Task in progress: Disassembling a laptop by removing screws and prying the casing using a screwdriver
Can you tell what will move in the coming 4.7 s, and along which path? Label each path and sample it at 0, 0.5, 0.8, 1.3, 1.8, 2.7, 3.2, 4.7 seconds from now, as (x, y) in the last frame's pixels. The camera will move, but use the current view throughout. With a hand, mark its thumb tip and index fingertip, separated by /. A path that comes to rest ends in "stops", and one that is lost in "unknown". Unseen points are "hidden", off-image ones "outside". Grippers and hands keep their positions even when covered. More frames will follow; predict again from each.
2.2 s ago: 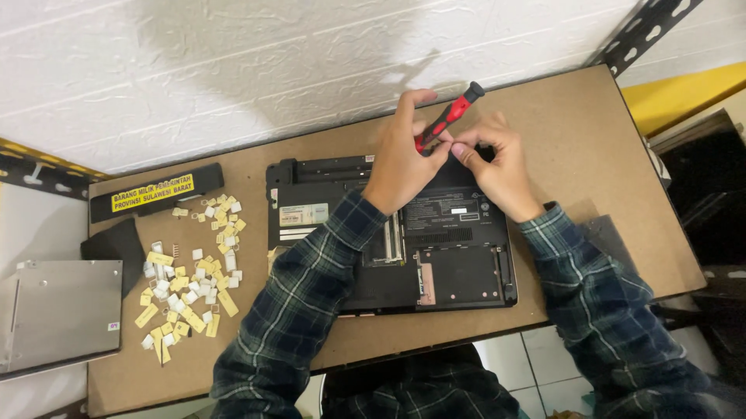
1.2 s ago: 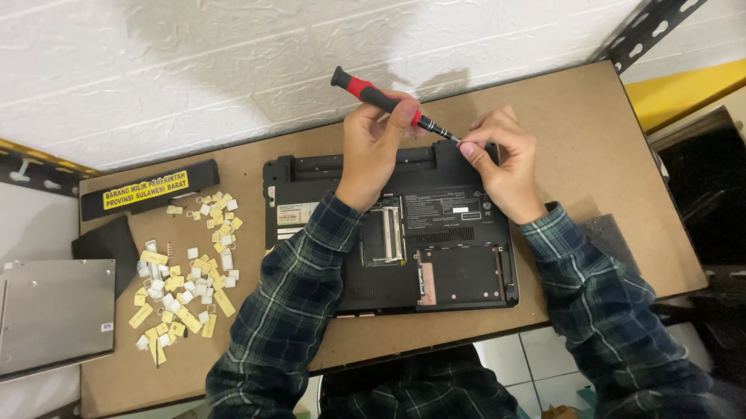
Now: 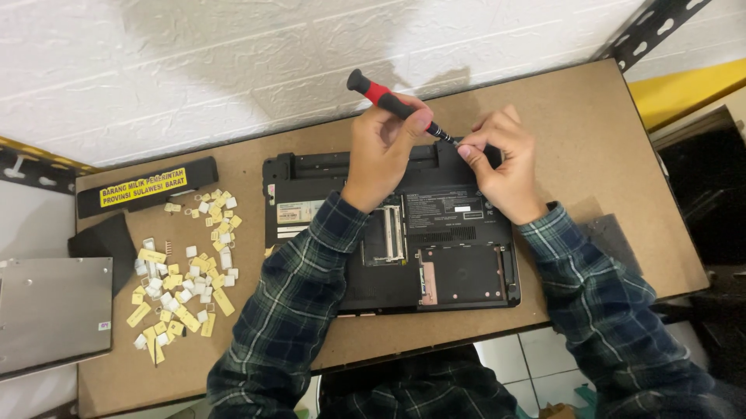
red and black screwdriver: (399, 107) (397, 105) (401, 108) (407, 110) (408, 110) (415, 111) (453, 110) (442, 118)
left hand: (427, 112)/(428, 109) (426, 112)/(424, 108) (429, 115)/(420, 114) (439, 116)/(428, 117) (442, 118)/(428, 118) (446, 121)/(434, 120) (466, 133)/(462, 106) (473, 139)/(463, 109)
right hand: (456, 144)/(458, 146) (463, 134)/(462, 131) (478, 120)/(473, 120) (477, 122)/(472, 121) (476, 121)/(472, 122) (468, 126)/(463, 122) (442, 91)/(422, 77) (435, 78)/(419, 93)

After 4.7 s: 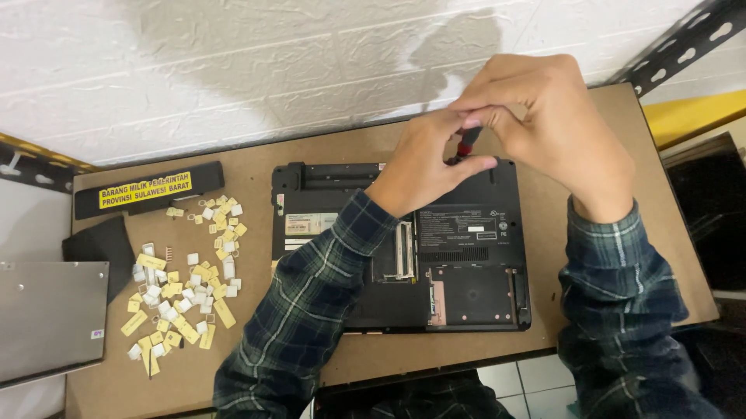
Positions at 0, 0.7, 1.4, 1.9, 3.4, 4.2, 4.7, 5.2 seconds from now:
left hand: (497, 161)/(486, 130) (482, 150)/(470, 133) (495, 156)/(471, 145) (496, 158)/(477, 128) (488, 148)/(466, 145) (475, 149)/(466, 144) (475, 151)/(463, 148) (478, 152)/(462, 139)
right hand: (466, 100)/(448, 115) (468, 129)/(460, 90) (455, 112)/(458, 106) (463, 115)/(465, 105) (463, 123)/(475, 99) (487, 108)/(465, 115) (486, 118)/(453, 110) (496, 110)/(454, 85)

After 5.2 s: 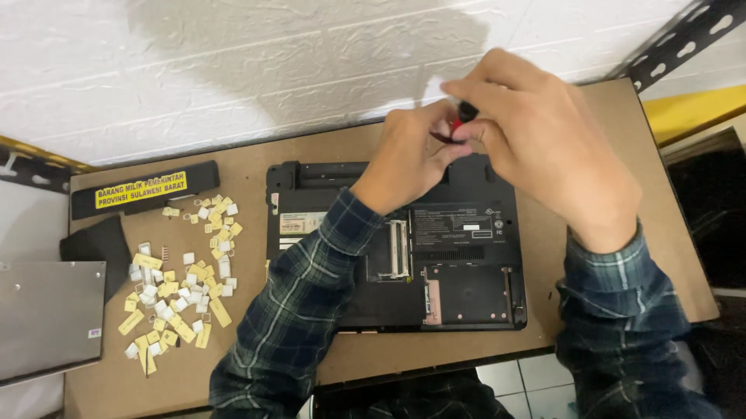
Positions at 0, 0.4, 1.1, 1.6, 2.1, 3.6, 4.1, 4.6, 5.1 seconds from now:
red and black screwdriver: (458, 128) (464, 131) (456, 131) (457, 131) (456, 125) (450, 126) (262, 96) (257, 199) (250, 191)
left hand: (473, 149)/(457, 136) (465, 144)/(469, 132) (468, 149)/(468, 147) (471, 147)/(458, 139) (467, 144)/(457, 135) (477, 147)/(443, 146) (285, 104)/(279, 74) (291, 210)/(265, 211) (291, 206)/(263, 202)
right hand: (488, 107)/(446, 82) (479, 103)/(442, 87) (458, 102)/(450, 95) (476, 115)/(441, 104) (473, 102)/(435, 87) (471, 112)/(453, 102) (507, 126)/(508, 106) (456, 210)/(484, 146) (459, 172)/(493, 149)

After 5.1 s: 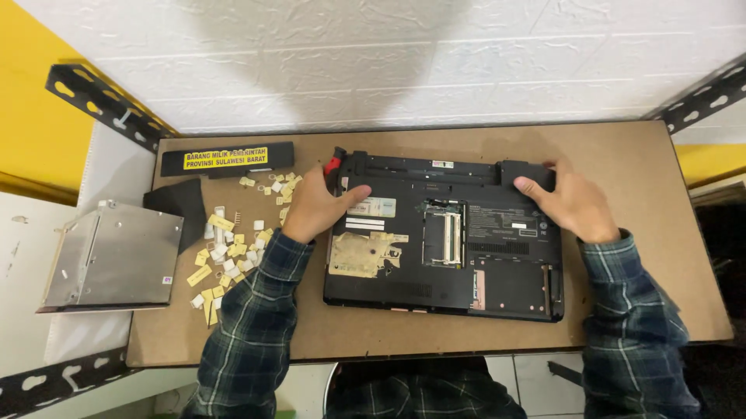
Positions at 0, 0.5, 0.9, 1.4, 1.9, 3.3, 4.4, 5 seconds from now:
red and black screwdriver: (332, 171) (321, 163) (315, 167) (310, 171) (332, 170) (231, 181) (267, 210) (241, 196)
black laptop: (445, 234) (453, 225) (477, 216) (477, 220) (460, 225) (453, 233) stops
left hand: (369, 188)/(337, 183) (368, 181)/(338, 166) (364, 189)/(327, 153) (364, 201)/(323, 159) (368, 184)/(335, 184) (236, 190)/(232, 193) (308, 221)/(311, 220) (248, 209)/(239, 216)
right hand: (519, 178)/(545, 164) (546, 170)/(556, 178) (620, 177)/(639, 190) (630, 190)/(635, 190) (547, 157)/(559, 178) (532, 165)/(546, 165) stops

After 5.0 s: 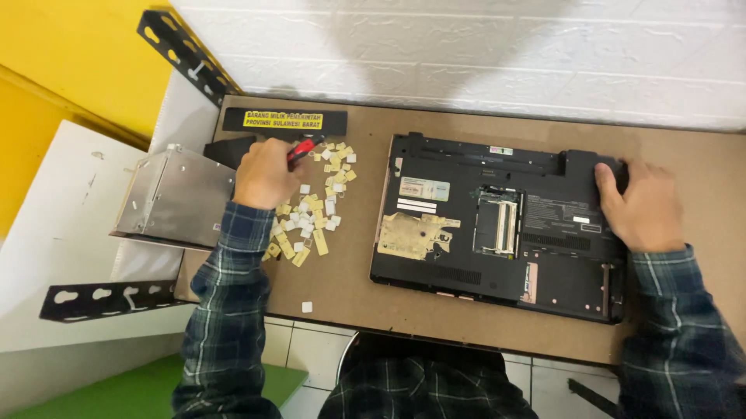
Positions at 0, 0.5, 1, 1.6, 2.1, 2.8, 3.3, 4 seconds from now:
red and black screwdriver: (295, 155) (300, 139) (254, 139) (281, 160) (250, 202) (243, 202) (272, 208) (284, 216)
left hand: (300, 169)/(291, 175) (307, 149)/(305, 140) (280, 149)/(285, 148) (299, 176)/(303, 167) (279, 210)/(264, 194) (255, 209)/(247, 219) (278, 221)/(268, 219) (288, 223)/(279, 218)

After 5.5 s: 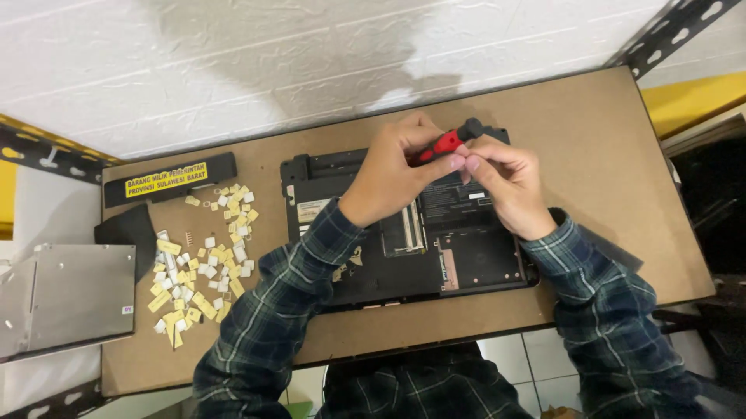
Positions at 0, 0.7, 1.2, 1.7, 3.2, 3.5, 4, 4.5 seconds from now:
red and black screwdriver: (438, 148) (379, 125) (383, 140) (388, 143) (421, 100) (422, 99) (444, 105) (431, 97)
left hand: (464, 165)/(462, 150) (404, 128)/(416, 114) (415, 142)/(420, 130) (423, 146)/(426, 132) (448, 106)/(429, 114) (448, 106)/(429, 114) (465, 118)/(447, 112) (453, 105)/(436, 111)
right hand: (467, 159)/(457, 165) (472, 157)/(463, 167) (473, 160)/(465, 165) (469, 159)/(462, 168) (521, 121)/(499, 132) (520, 121)/(498, 129) (476, 85)/(464, 69) (499, 21)/(490, 6)

